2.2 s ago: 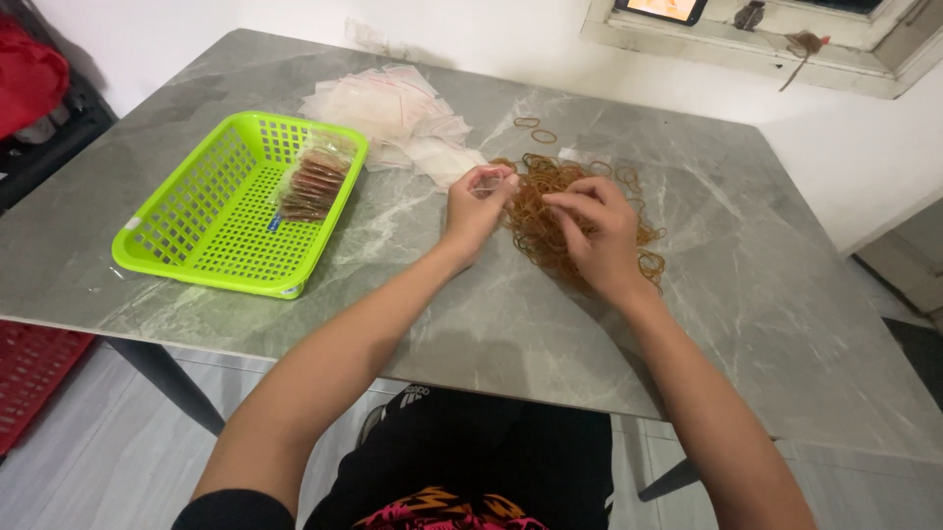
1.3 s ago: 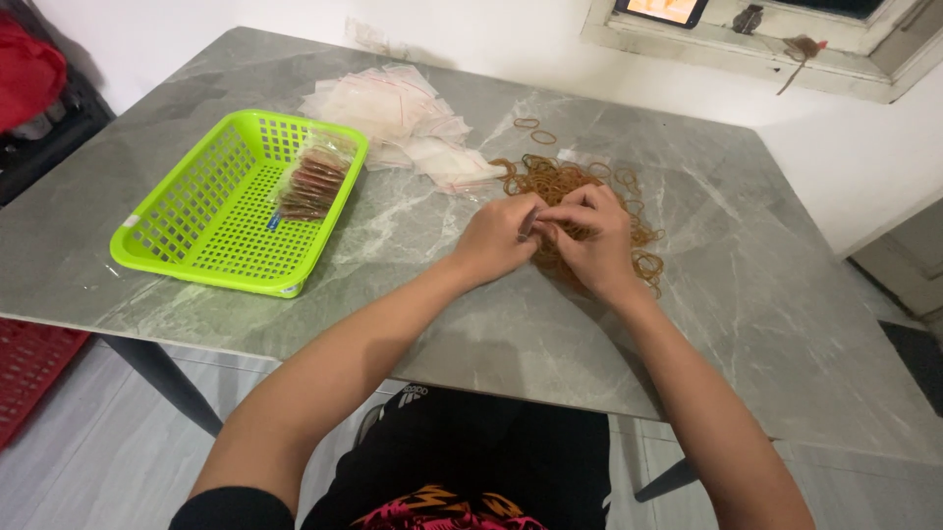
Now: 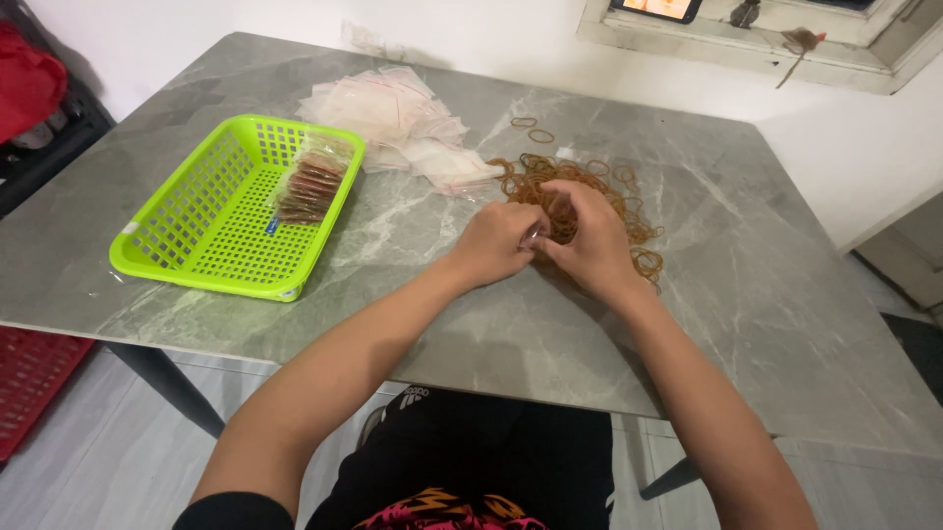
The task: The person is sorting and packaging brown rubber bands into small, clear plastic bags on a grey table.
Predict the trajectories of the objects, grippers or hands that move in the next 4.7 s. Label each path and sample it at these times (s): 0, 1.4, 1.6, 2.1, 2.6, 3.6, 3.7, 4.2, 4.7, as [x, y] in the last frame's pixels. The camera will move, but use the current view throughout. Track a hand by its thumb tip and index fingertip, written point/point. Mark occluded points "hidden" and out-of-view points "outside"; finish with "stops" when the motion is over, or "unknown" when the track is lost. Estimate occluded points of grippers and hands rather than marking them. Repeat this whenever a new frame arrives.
small clear plastic bag: [530, 236] [542, 245] [542, 243] [541, 243] [542, 241] [527, 222] [526, 221] [511, 215] [504, 218]
left hand: [530, 241]/[532, 237] [550, 262]/[556, 246] [552, 263]/[555, 247] [548, 258]/[559, 236] [549, 256]/[558, 238] [553, 223]/[545, 219] [553, 220]/[546, 220] [534, 187]/[527, 191] [510, 171]/[523, 184]
right hand: [532, 242]/[546, 187] [545, 243]/[545, 211] [543, 241]/[545, 211] [545, 234]/[549, 208] [545, 236]/[547, 212] [604, 196]/[606, 196] [608, 201]/[608, 198] [548, 265]/[553, 257] [562, 229]/[556, 223]

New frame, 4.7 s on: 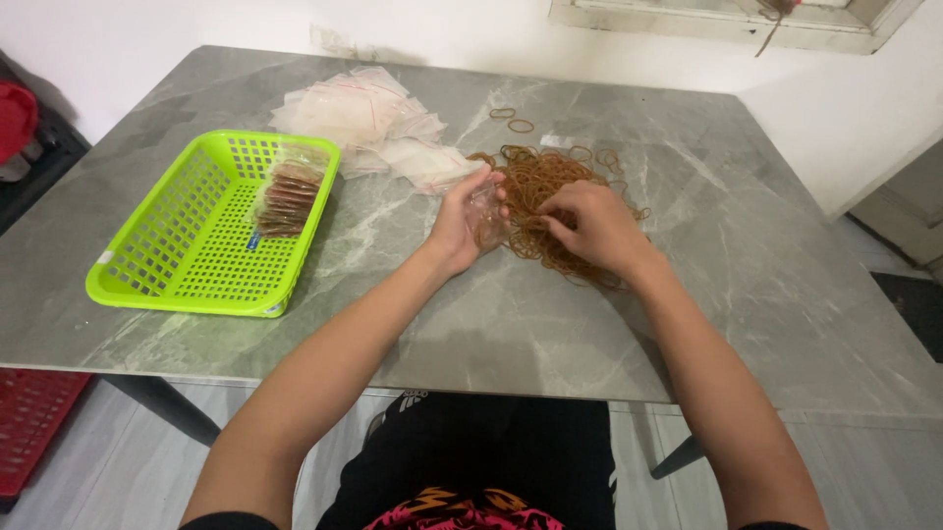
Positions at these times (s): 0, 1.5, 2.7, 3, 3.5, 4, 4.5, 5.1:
brown rubber band: [539, 218] [543, 215] [572, 174] [565, 174] [560, 183] [553, 183] [549, 188] [528, 203]
left hand: [488, 167]/[502, 178] [490, 167]/[504, 182] [495, 171]/[507, 182] [496, 171]/[510, 184] [498, 173]/[511, 186] [499, 172]/[511, 184] [520, 190]/[513, 187] [519, 215]/[513, 210]
right hand: [544, 221]/[539, 215] [545, 215]/[544, 211] [569, 165]/[567, 174] [560, 176]/[564, 158] [556, 182]/[561, 184] [553, 186]/[557, 167] [546, 193]/[553, 170] [528, 204]/[532, 189]

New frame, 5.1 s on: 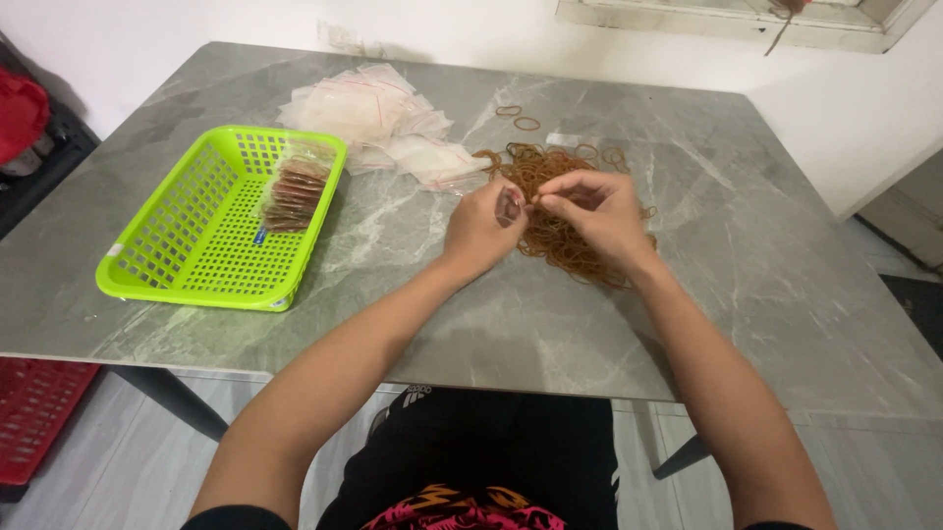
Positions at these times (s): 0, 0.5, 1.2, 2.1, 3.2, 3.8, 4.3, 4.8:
small clear plastic bag: [508, 208] [513, 214] [526, 243] [514, 212] [493, 195] stops
brown rubber band: hidden hidden hidden hidden [548, 214] [576, 175] [592, 164] [596, 156]
left hand: [525, 211]/[519, 207] [522, 224]/[519, 209] [534, 240]/[542, 205] [518, 202]/[526, 201] [508, 183]/[514, 190] stops
right hand: [535, 201]/[538, 186] [523, 214]/[511, 206] [499, 251]/[518, 257] [545, 195]/[526, 206] [547, 219]/[552, 214] [575, 175]/[578, 191] [592, 164]/[590, 181] [599, 155]/[592, 176]

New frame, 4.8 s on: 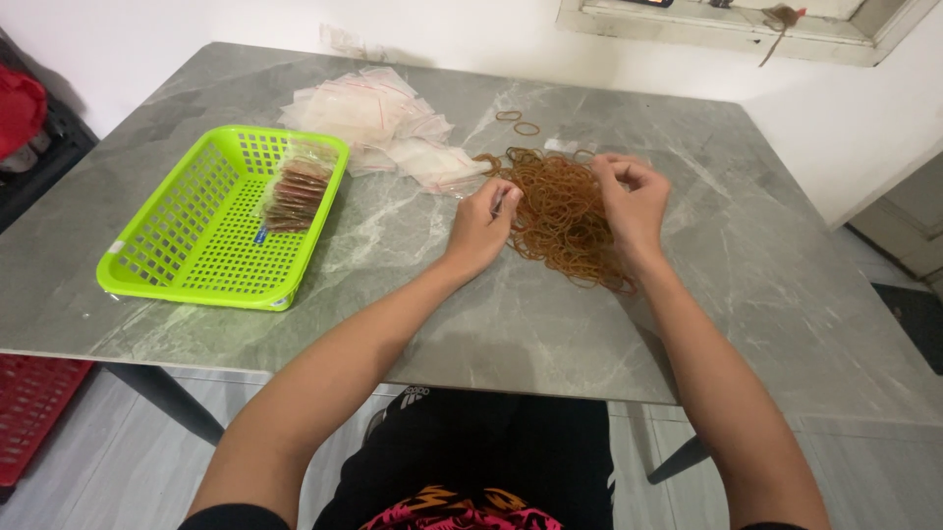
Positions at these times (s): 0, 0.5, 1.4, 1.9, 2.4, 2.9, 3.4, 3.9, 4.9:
small clear plastic bag: [500, 203] [500, 204] [502, 205] [503, 206] [504, 208] [505, 209] [509, 209] [510, 213] [519, 233]
brown rubber band: [597, 162] [587, 176] [577, 180] [580, 169] [582, 172] [581, 175] [552, 197] [519, 206] hidden
left hand: [516, 190]/[520, 198] [516, 191]/[522, 201] [518, 194]/[524, 202] [520, 194]/[524, 203] [521, 196]/[525, 205] [521, 195]/[526, 204] [527, 200]/[526, 208] [516, 217]/[523, 209] [522, 232]/[531, 210]
right hand: [599, 161]/[593, 181] [596, 172]/[589, 178] [577, 181]/[585, 158] [588, 161]/[582, 158] [589, 159]/[571, 183] [592, 153]/[586, 206] [549, 194]/[552, 199] [532, 213]/[517, 199] [502, 260]/[505, 247]

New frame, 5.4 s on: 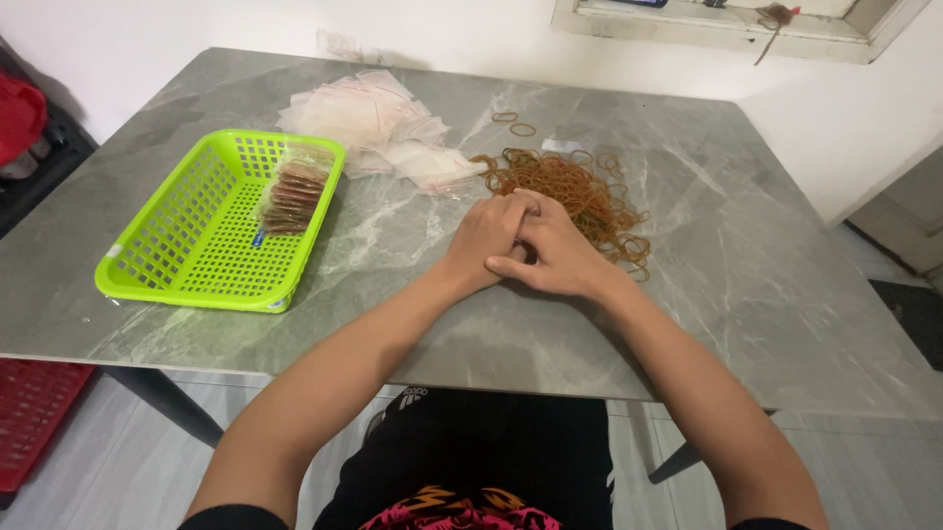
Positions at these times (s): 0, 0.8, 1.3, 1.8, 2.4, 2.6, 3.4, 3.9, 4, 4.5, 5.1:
small clear plastic bag: [522, 247] [503, 222] [523, 244] [502, 217] [512, 229] [512, 228] [509, 223] hidden hidden hidden hidden
left hand: [524, 235]/[532, 207] [514, 227]/[514, 211] [525, 248]/[532, 213] [518, 226]/[519, 206] [516, 238]/[524, 208] [520, 245]/[533, 216] [508, 238]/[519, 209] [519, 245]/[531, 225] stops
right hand: [486, 263]/[497, 250] [498, 239]/[494, 220] [485, 255]/[523, 261] [502, 236]/[500, 211] [490, 253]/[504, 239] [486, 265]/[519, 261] [491, 252]/[502, 239] [481, 271]/[522, 265] [480, 276]/[514, 269] [487, 261]/[519, 256] [489, 266]/[512, 258]

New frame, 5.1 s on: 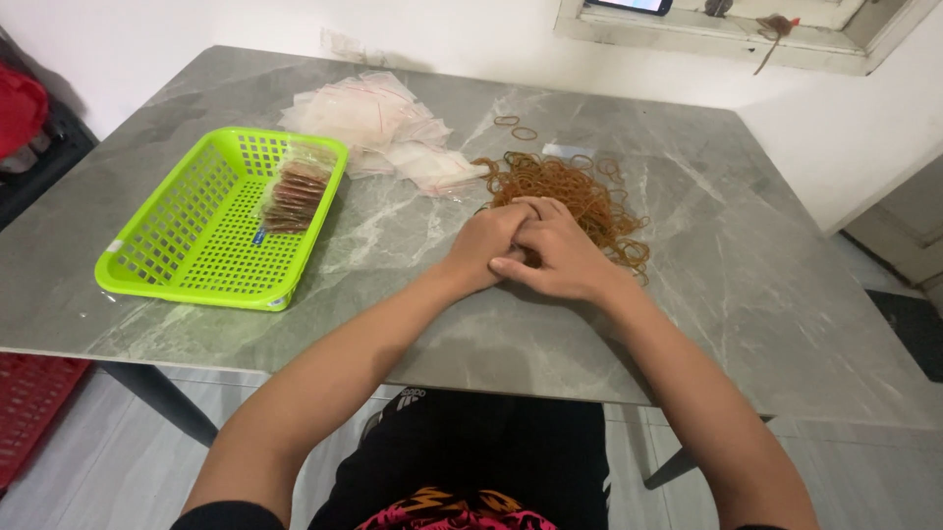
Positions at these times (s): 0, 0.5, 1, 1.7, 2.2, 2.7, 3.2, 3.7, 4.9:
small clear plastic bag: hidden hidden hidden hidden hidden [510, 250] [520, 236] [518, 234] [533, 237]
left hand: [523, 244]/[531, 228] [524, 249]/[532, 233] [526, 252]/[540, 205] [528, 215]/[532, 200] [525, 213]/[511, 224] [513, 195]/[498, 217] [524, 196]/[515, 206] [531, 197]/[522, 206] [547, 209]/[534, 213]
right hand: [492, 267]/[514, 261] [486, 274]/[511, 265] [490, 254]/[517, 261] [534, 208]/[526, 248] [524, 207]/[485, 255] [501, 229]/[491, 237] [524, 216]/[517, 219] [519, 221]/[529, 225] [541, 214]/[551, 239]

